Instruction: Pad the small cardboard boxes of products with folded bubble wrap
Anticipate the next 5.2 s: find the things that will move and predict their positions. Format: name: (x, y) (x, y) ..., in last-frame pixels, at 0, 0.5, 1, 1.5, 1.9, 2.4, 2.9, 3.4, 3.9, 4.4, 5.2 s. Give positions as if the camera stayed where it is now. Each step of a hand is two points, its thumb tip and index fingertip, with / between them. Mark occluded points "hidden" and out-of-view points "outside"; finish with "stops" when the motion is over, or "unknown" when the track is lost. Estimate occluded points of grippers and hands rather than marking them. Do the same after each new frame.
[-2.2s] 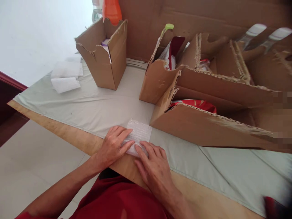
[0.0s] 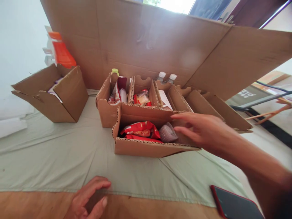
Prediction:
rolled bubble wrap piece: (168, 133) (168, 133) (165, 132) (136, 153) (119, 144) (88, 125) (73, 114) (84, 100) (93, 82) stops
cardboard box of red snack packets: (153, 134) (155, 137) (140, 139) (110, 170) (88, 166) (53, 164) (47, 144) (69, 122) (86, 97) stops
cardboard box of white-and-purple packs: (54, 94) (54, 94) (54, 94) (54, 94) (54, 94) (54, 94) (54, 94) (54, 94) (54, 94) (54, 94) (45, 142)
left hand: (102, 195)/(108, 185) (132, 155)/(121, 130) (108, 187)/(95, 147) (67, 215)/(57, 183) (55, 210)/(45, 188) outside/(12, 213) (65, 215)/(28, 202) (73, 177)/(55, 155) (97, 138)/(93, 119) (35, 178)/(40, 167) outside
right hand: (175, 127)/(170, 122) (171, 156)/(175, 151) (166, 171)/(170, 163) (138, 187)/(139, 183) (123, 173)/(124, 169) (100, 142)/(102, 125) (89, 131)/(88, 112) (100, 136)/(99, 126) (101, 136)/(97, 132) (53, 111)/(49, 88) (67, 148)/(65, 156)

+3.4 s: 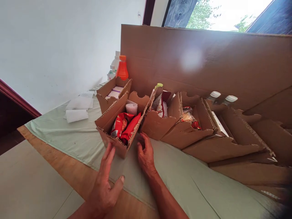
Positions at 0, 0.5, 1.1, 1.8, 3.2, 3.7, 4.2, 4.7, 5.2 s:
rolled bubble wrap piece: (131, 108) (139, 94) stops
cardboard box of red snack packets: (124, 125) (136, 107) stops
cardboard box of white-and-purple packs: (113, 93) (113, 93) (113, 93) (104, 135) (204, 170) stops
flat bubble wrap sheet: (77, 115) (77, 115) (77, 115) (77, 115) (77, 115) (77, 114) (137, 183) (165, 205) (173, 210)
left hand: (118, 172)/(112, 148) (136, 144)/(135, 126) (92, 160)/(96, 152) (75, 158)/(68, 146) (89, 131)/(90, 121) (75, 114)/(77, 113) (118, 172)/(121, 170) (142, 189)/(138, 156) (154, 173)/(154, 150)
right hand: (139, 144)/(138, 134) (139, 144)/(136, 139) (116, 114)/(117, 97) (132, 148)/(129, 154) unknown

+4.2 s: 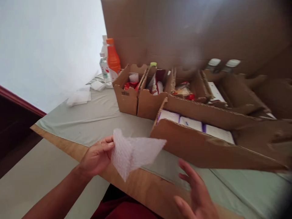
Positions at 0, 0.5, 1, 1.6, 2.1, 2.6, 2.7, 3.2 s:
flat bubble wrap sheet: (135, 152) (162, 167) (170, 171) (170, 171) (162, 168) (163, 168) (162, 168) (170, 179)
left hand: (115, 143)/(119, 143) (141, 158)/(137, 134) (151, 145)/(150, 126) (141, 151)/(141, 132) (144, 165)/(152, 157) (137, 153)/(136, 150) (137, 154)/(137, 156) (141, 158)/(141, 157)

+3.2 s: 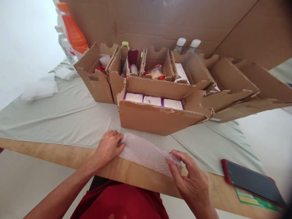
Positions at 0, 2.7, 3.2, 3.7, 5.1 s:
cardboard box of white-and-purple packs: (157, 109) (130, 115) (154, 124) (124, 122) (74, 70)
flat bubble wrap sheet: (146, 153) (129, 111) (143, 121) (115, 122) (75, 62)
left hand: (121, 142)/(122, 141) (111, 134)/(102, 122) (120, 144)/(105, 114) (95, 145)/(83, 130) (92, 102)/(93, 98)
right hand: (171, 158)/(171, 152) (167, 138)/(171, 123) unknown

